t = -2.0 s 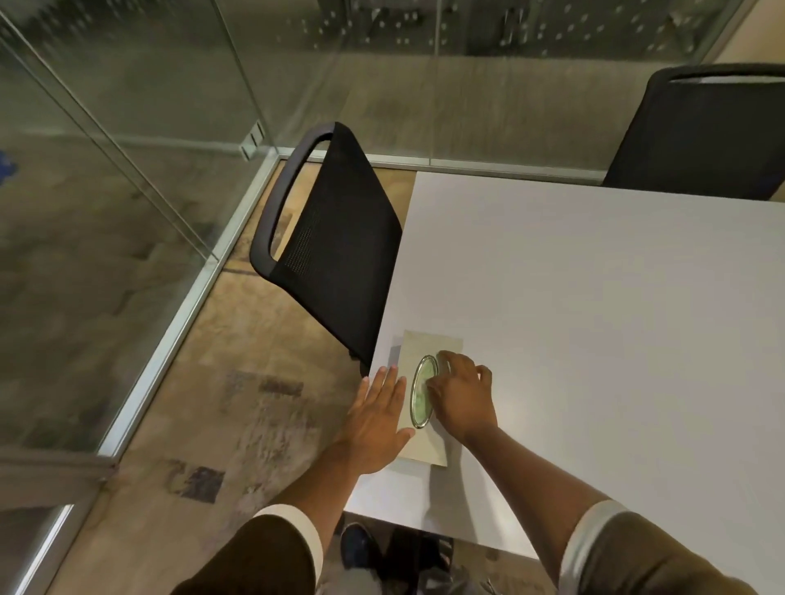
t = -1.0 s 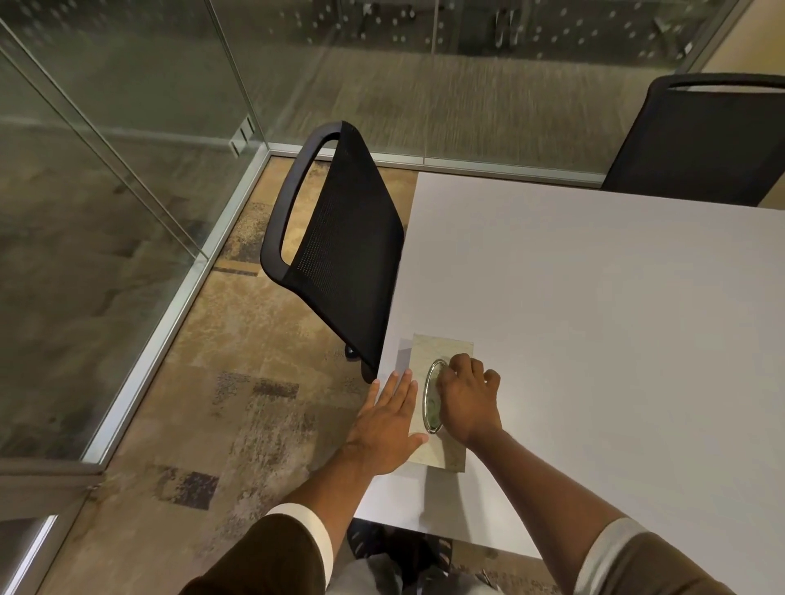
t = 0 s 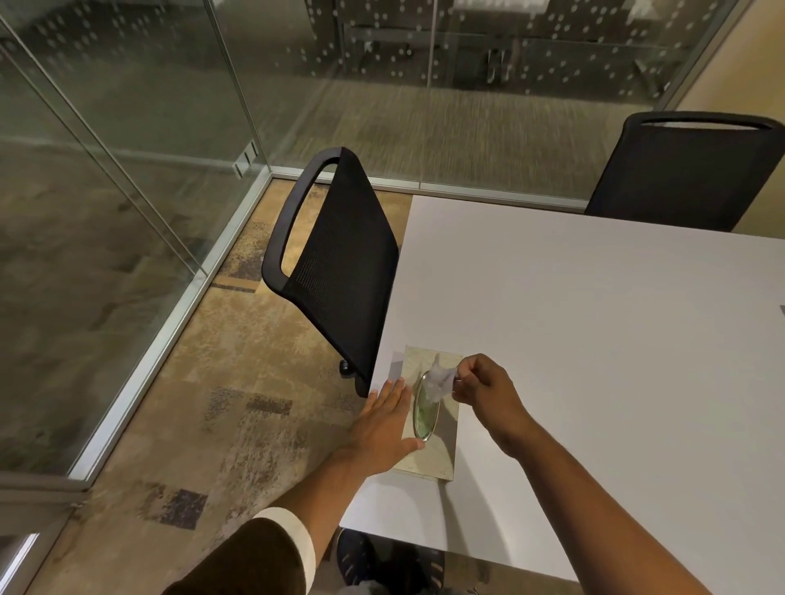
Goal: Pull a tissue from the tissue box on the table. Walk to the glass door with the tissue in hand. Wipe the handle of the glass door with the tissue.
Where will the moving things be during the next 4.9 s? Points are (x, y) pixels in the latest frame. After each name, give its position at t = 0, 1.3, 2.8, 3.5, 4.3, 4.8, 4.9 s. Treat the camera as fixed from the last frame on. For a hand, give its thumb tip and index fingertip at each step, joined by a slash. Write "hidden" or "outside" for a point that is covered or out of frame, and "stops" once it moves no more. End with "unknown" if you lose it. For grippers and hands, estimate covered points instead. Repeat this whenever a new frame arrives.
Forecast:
white paper tissue: (440, 379) (240, 435) outside outside outside outside outside
left hand: (426, 437)/(408, 380) (221, 460)/(218, 439) outside outside unknown
right hand: (464, 372)/(459, 382) (271, 413)/(270, 426) outside outside outside outside outside

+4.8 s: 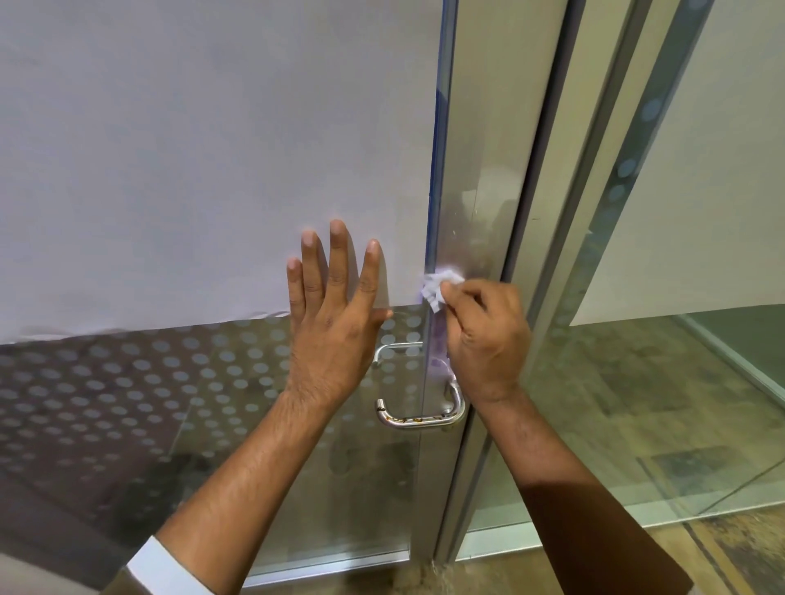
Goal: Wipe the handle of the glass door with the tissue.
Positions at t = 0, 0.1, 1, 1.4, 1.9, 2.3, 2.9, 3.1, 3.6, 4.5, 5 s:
white paper tissue: (439, 287) (438, 274) (441, 310) (432, 340) (438, 329) (431, 324) (430, 343) (428, 375) (433, 309) (439, 268) (427, 338)
right hand: (456, 288)/(455, 287) (457, 279)/(454, 276) (457, 314)/(455, 309) (440, 342)/(448, 349) (453, 339)/(452, 343) (441, 323)/(452, 337) (436, 343)/(452, 351) (433, 373)/(447, 378) (442, 303)/(455, 312) (446, 262)/(456, 273) (436, 331)/(447, 347)

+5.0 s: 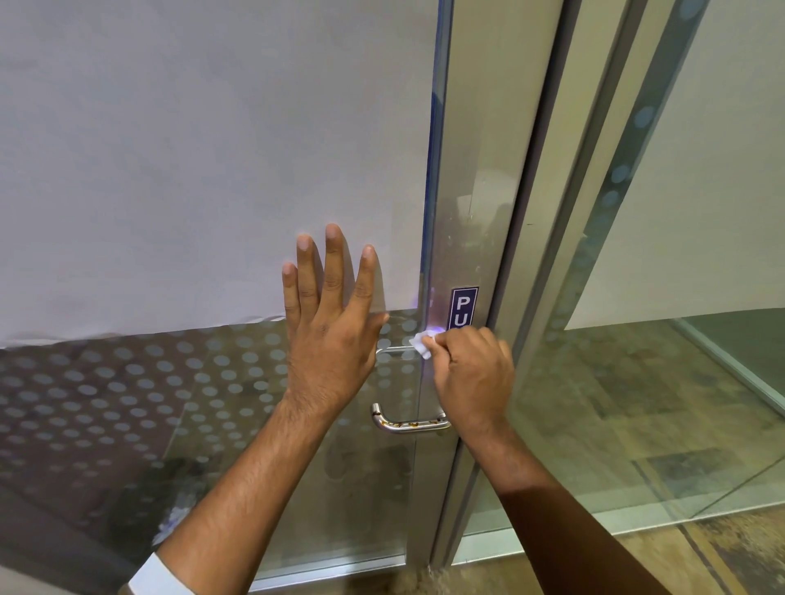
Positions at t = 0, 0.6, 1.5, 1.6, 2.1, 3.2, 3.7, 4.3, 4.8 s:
white paper tissue: (423, 342) (427, 285) (422, 379) (435, 375) (454, 401) (450, 404) (446, 416) (444, 419) (429, 426)
left hand: (377, 304)/(352, 244) (379, 302)/(354, 247) (372, 315)/(357, 255) (372, 316)/(357, 255) (342, 376)/(337, 339) (330, 395)/(321, 342) stops
right hand: (432, 336)/(442, 351) (439, 279)/(449, 296) (431, 371)/(445, 382) (445, 370)/(454, 378) (467, 402)/(458, 405) (461, 407)/(450, 397) (451, 415)/(444, 413) (452, 416)/(442, 418) (429, 418)/(426, 416)

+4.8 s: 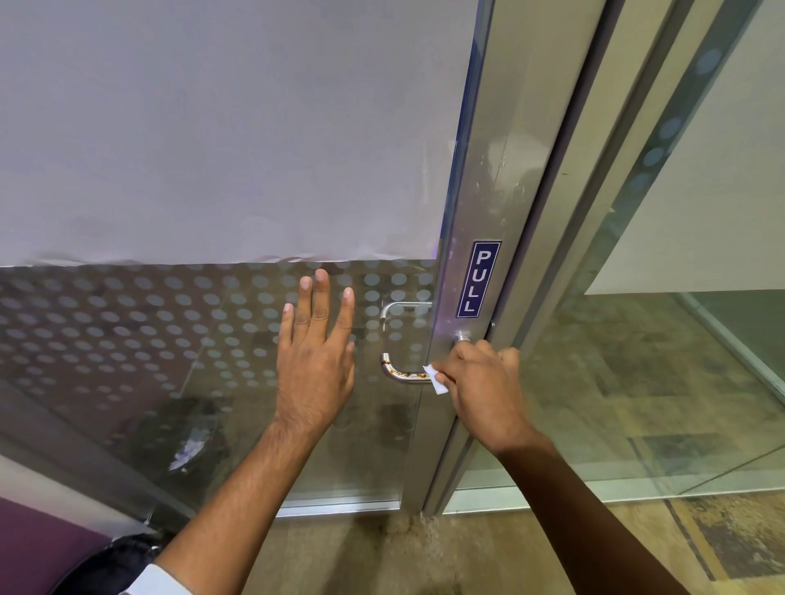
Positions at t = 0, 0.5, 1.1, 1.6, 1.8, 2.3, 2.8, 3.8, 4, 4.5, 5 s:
white paper tissue: (437, 378) (435, 377) (413, 374) (395, 372) (389, 366) (385, 364) (405, 339) (386, 369) (389, 370) (389, 368) (397, 373)
left hand: (342, 344)/(338, 287) (336, 345)/(338, 287) (323, 349)/(338, 286) stops
right hand: (438, 370)/(435, 369) (439, 378)/(433, 370) (412, 379)/(422, 378) (401, 386)/(401, 372) (395, 374)/(398, 371) (385, 372)/(393, 373) (410, 333)/(412, 334) (394, 369)/(398, 377) (392, 366)/(404, 380) (385, 364)/(402, 369) (405, 380)/(412, 379)

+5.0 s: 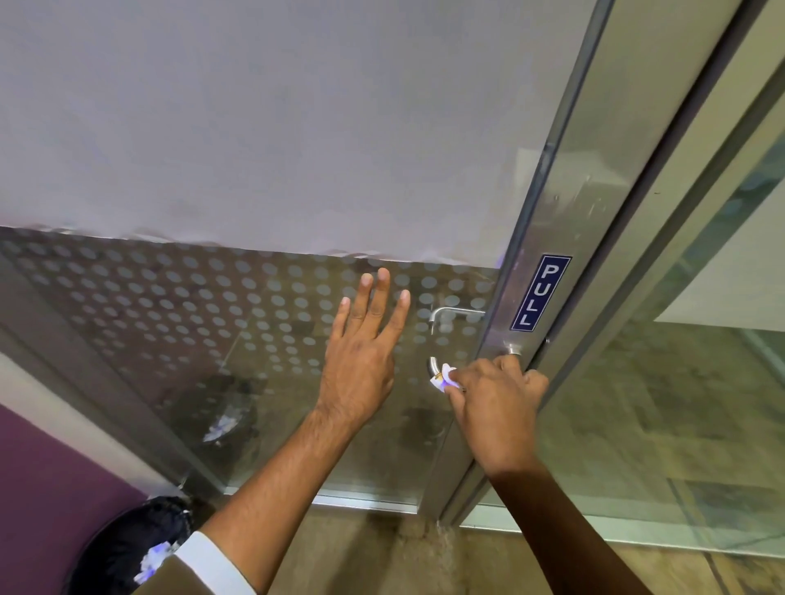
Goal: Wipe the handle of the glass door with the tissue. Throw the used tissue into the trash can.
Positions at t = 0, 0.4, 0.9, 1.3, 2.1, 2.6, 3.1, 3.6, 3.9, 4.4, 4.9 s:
white paper tissue: (444, 378) (465, 382) (461, 382) (483, 381) (514, 369) (513, 369) (483, 402) (387, 458) (301, 509) (132, 580) (65, 574)
left hand: (373, 350)/(398, 287) (374, 350)/(397, 289) (373, 349)/(396, 288) (380, 347)/(395, 288) (423, 336)/(403, 287) (421, 332)/(400, 285) (394, 344)/(400, 287) (303, 449)/(279, 395) (214, 539)/(192, 486) outside outside
right hand: (451, 386)/(459, 386) (474, 396)/(474, 387) (472, 392)/(476, 386) (493, 390)/(490, 381) (510, 370)/(523, 387) (510, 366)/(521, 375) (478, 404)/(482, 408) (392, 458)/(394, 468) (302, 516)/(305, 513) (132, 588)/(146, 576) (62, 574)/(74, 573)

